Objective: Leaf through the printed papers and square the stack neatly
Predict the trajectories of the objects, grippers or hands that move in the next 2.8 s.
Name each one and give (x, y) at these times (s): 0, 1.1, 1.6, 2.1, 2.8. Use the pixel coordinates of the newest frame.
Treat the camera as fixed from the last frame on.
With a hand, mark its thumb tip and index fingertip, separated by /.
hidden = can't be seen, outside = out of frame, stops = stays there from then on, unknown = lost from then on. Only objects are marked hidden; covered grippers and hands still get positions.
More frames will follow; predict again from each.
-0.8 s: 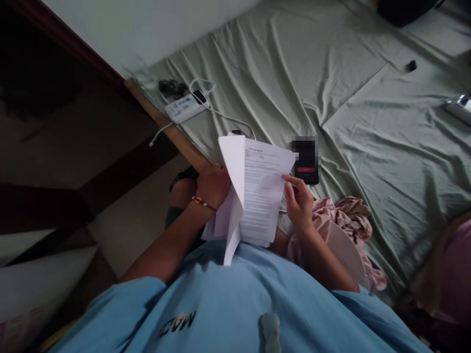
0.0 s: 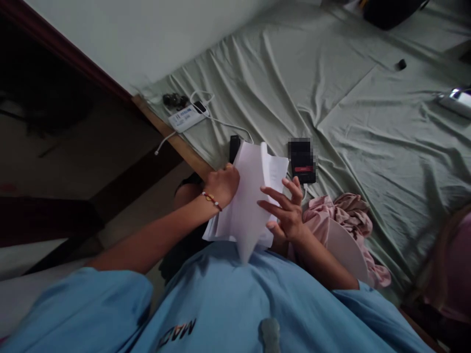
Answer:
stack of white printed papers: (247, 196) (245, 186) (248, 200) (250, 186) (246, 194)
left hand: (232, 172)/(229, 175) (221, 172)/(219, 172) (228, 188)/(232, 182) unknown
right hand: (259, 221)/(257, 206) (264, 195)/(264, 199) (269, 205)/(269, 199) (268, 204)/(267, 196) (278, 184)/(275, 182)

